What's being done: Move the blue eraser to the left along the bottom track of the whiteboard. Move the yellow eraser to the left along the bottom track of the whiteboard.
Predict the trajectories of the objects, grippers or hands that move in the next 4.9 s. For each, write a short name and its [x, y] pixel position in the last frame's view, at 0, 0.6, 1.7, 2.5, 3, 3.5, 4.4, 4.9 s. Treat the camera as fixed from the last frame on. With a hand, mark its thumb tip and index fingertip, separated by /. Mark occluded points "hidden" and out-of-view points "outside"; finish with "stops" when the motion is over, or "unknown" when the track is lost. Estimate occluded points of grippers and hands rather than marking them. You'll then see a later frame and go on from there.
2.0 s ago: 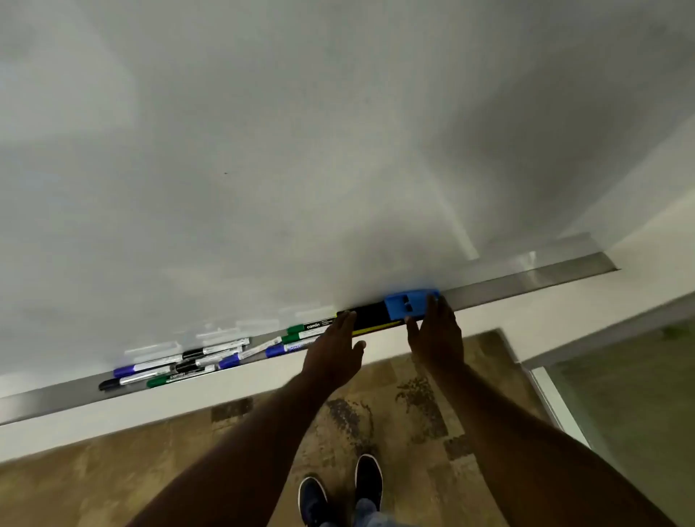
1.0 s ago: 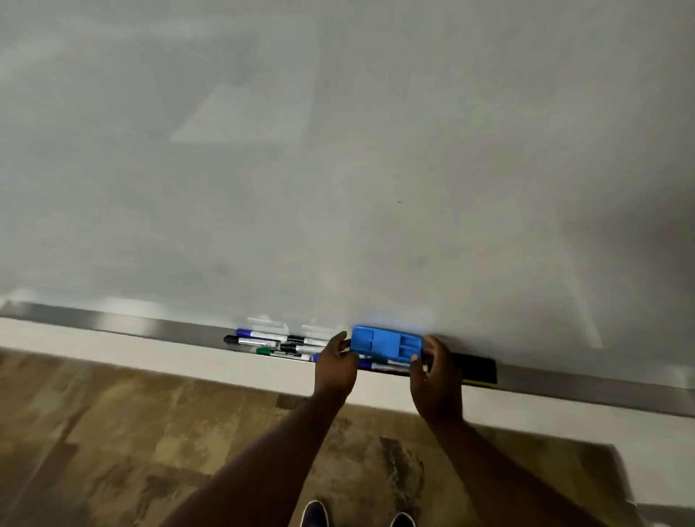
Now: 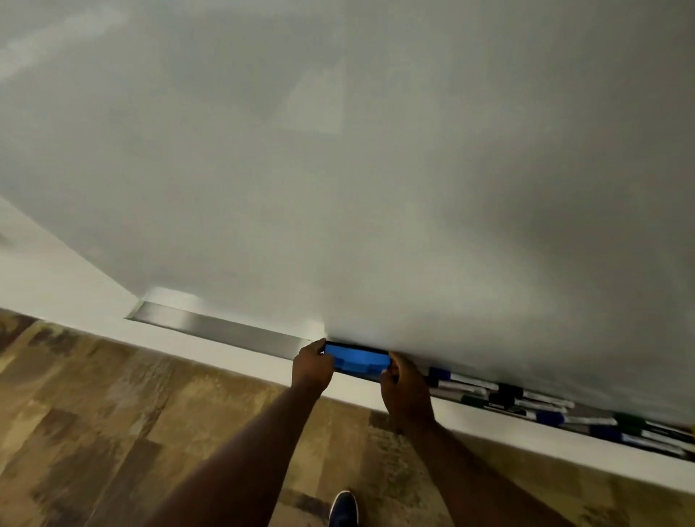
blue eraser: [357, 360] [326, 354] [265, 342] hidden hidden [277, 341] stops
yellow eraser with black felt: outside outside outside outside outside [653, 426] [372, 363] [338, 356]
left hand: [323, 360]/[326, 343] [293, 351]/[299, 350] [307, 351]/[310, 335] [675, 468]/[659, 438] outside [639, 441]/[638, 414] [340, 372]/[340, 362] [290, 370]/[285, 350]
right hand: [385, 373]/[389, 355] [345, 373]/[347, 366] [359, 385]/[352, 369] outside outside outside [399, 374]/[404, 375] [368, 377]/[362, 368]

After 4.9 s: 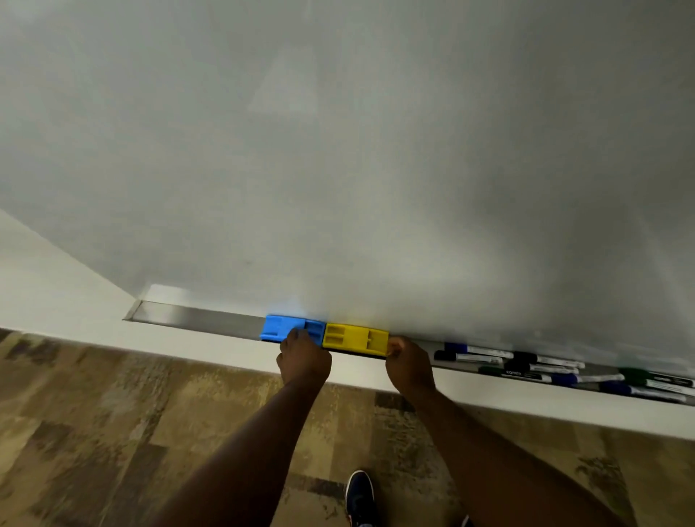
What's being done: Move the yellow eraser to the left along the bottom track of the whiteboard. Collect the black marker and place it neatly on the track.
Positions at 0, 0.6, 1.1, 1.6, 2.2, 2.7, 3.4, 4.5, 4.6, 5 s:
black marker: [468, 358] [468, 358] [488, 362] [564, 374] [571, 366] [569, 378] [570, 373] [480, 381] [467, 370] [466, 366]
black marker: [539, 367] [539, 367] [539, 367] hidden hidden [639, 376] [604, 359] [484, 377] [472, 367] [472, 362]
black marker: [548, 361] [548, 361] [548, 361] [548, 361] [548, 361] [548, 361] [548, 361] [549, 371] [553, 372] [533, 365]
left hand: [315, 356]/[305, 337] [403, 358]/[405, 338] [500, 375]/[486, 357] [570, 396]/[560, 368] [592, 372]/[593, 373] [588, 365]/[592, 378] [590, 373]/[596, 373] [492, 374]/[489, 373] [480, 364]/[475, 363] [478, 359]/[472, 361]
right hand: [393, 356]/[386, 348] [462, 372]/[457, 353] [556, 391]/[538, 361] [607, 385]/[587, 369] [601, 369]/[594, 367] [658, 400]/[635, 380] [622, 362]/[619, 355] [570, 382]/[554, 365] [571, 379]/[555, 365] [549, 374]/[534, 358]

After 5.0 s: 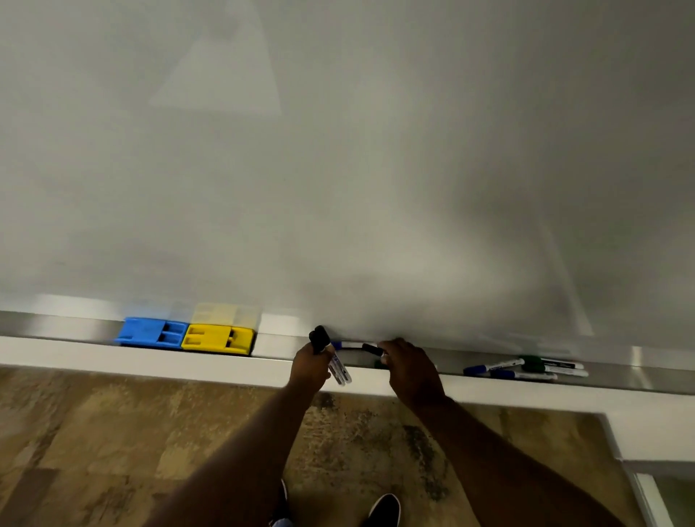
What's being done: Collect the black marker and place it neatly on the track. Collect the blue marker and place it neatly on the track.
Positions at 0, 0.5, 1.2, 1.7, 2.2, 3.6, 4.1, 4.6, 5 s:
black marker: [328, 359] [335, 351] [306, 355] [302, 355] [295, 353] [301, 355] stops
black marker: [335, 354] [340, 345] [311, 350] [307, 352] [297, 349] [303, 347] stops
black marker: [384, 353] [349, 340] [321, 340] [316, 346] [302, 343] stops
blue marker: [354, 346] [354, 346] [354, 346] [354, 346] [354, 346] [354, 346] [354, 346] [354, 346] [409, 353]
left hand: [330, 351]/[329, 353] [347, 348]/[353, 348] [309, 348]/[317, 350] [288, 361]/[283, 338] [268, 356]/[287, 336] [269, 355]/[281, 336] [285, 359]/[292, 333] [372, 360]/[379, 341] [390, 358]/[388, 354]
right hand: [390, 360]/[380, 346] [354, 349]/[346, 326] [315, 368]/[312, 332] [314, 366]/[309, 336] [310, 356]/[296, 335] [322, 354]/[328, 338] [359, 359]/[360, 339] [447, 377]/[448, 357] [507, 391]/[502, 372]

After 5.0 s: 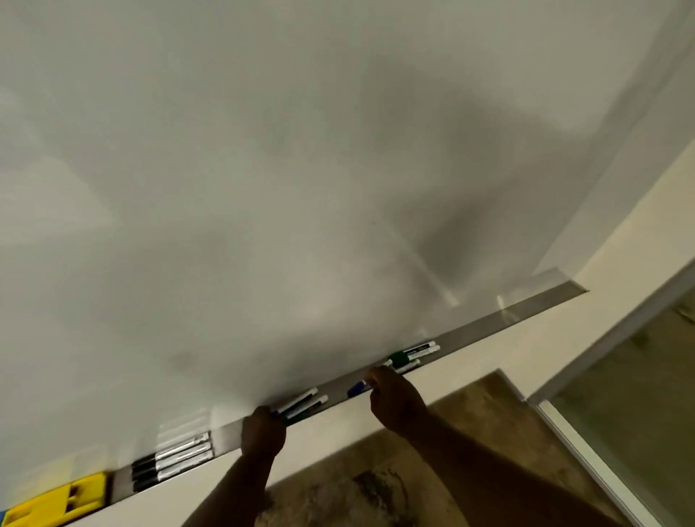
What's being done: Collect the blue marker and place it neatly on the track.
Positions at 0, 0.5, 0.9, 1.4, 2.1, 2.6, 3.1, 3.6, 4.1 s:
blue marker: [293, 403] [338, 389] [353, 377] [334, 379] [346, 375] [351, 389] [359, 390] [350, 391] [291, 422]
blue marker: [371, 379] [380, 374] [384, 370] [382, 369] [346, 371] [352, 385] [359, 385] [350, 386] [295, 412]
blue marker: [403, 369] [403, 369] [403, 369] [403, 369] [403, 369] [395, 373] [386, 370] [346, 379] [296, 400]
left hand: [271, 418]/[270, 415] [329, 400]/[320, 396] [343, 391]/[335, 389] [348, 378]/[343, 376] [343, 360]/[347, 355] [350, 368]/[348, 371] [356, 368]/[352, 371] [342, 369]/[346, 374] [284, 393]/[283, 401]
right hand: [373, 392]/[365, 377] [396, 372]/[385, 357] [393, 375]/[377, 357] [389, 364]/[380, 360] [351, 357]/[344, 356] [408, 369]/[394, 359] [392, 367]/[385, 360] [344, 370]/[337, 361] [304, 393]/[298, 387]

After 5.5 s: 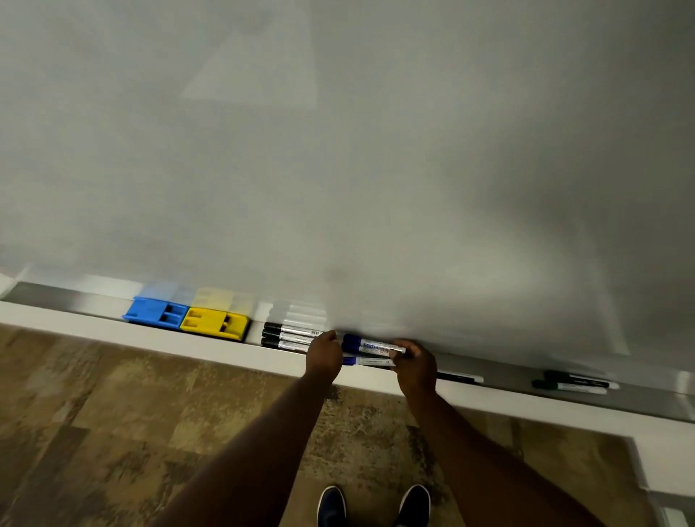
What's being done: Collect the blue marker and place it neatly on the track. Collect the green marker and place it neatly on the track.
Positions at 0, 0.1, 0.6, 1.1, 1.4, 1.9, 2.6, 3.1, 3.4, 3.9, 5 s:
green marker: [455, 377] [455, 377] [455, 377] [455, 377] [455, 377] [456, 375] [481, 367] [542, 393] [550, 394] [540, 393] [557, 391]
green marker: [581, 380] [581, 380] [581, 380] [581, 380] [581, 380] [581, 380] [581, 380] [581, 380] [581, 380] [581, 380] [599, 387]
left hand: [332, 348]/[342, 343] [333, 352]/[346, 349] [331, 348]/[339, 342] [334, 350]/[343, 345] [335, 351]/[340, 349] [356, 368]/[357, 347] [486, 388]/[493, 380] [568, 403]/[561, 410] [576, 402]/[568, 414] [561, 392]/[553, 398] [585, 401]/[591, 404]
right hand: [391, 357]/[392, 346] [392, 357]/[393, 346] [379, 359]/[391, 348] [393, 362]/[394, 346] [404, 367]/[399, 356] [453, 383]/[444, 367] [490, 380]/[489, 365] [610, 430]/[606, 408] [615, 437]/[616, 408] [592, 416]/[581, 386] [607, 411]/[594, 388]

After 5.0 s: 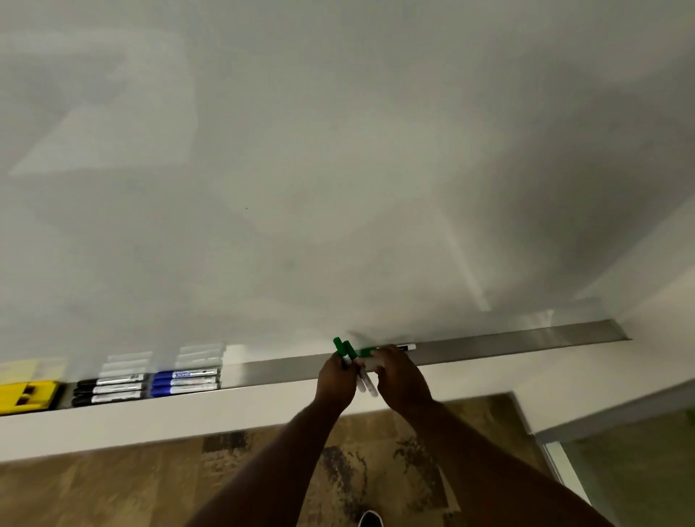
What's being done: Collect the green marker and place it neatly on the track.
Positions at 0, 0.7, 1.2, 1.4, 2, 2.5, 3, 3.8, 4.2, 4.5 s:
green marker: [349, 364] [332, 374] [315, 365] [295, 361] [267, 374] [273, 388] [261, 394] [250, 381] stops
green marker: [359, 368] [343, 379] [327, 362] [310, 355] [282, 365] [278, 373] [267, 383] [258, 373] stops
green marker: [388, 350] [379, 367] [325, 347] [308, 342] [285, 348] [281, 362] [272, 374] [263, 366] stops
left hand: [357, 365]/[361, 365] [342, 374]/[341, 374] [327, 358]/[326, 359] [306, 350]/[309, 349] [266, 356]/[247, 342] [251, 376]/[246, 367] [219, 396]/[231, 383] [218, 385]/[232, 381] [221, 379]/[232, 374] [225, 379]/[237, 370]
right hand: [380, 368]/[373, 352] [390, 370]/[384, 366] [330, 358]/[327, 351] [310, 353]/[309, 343] [282, 375]/[278, 353] [289, 377]/[289, 364] [286, 384]/[283, 374] [275, 370]/[283, 360] [292, 371]/[292, 361] [287, 371]/[284, 362]

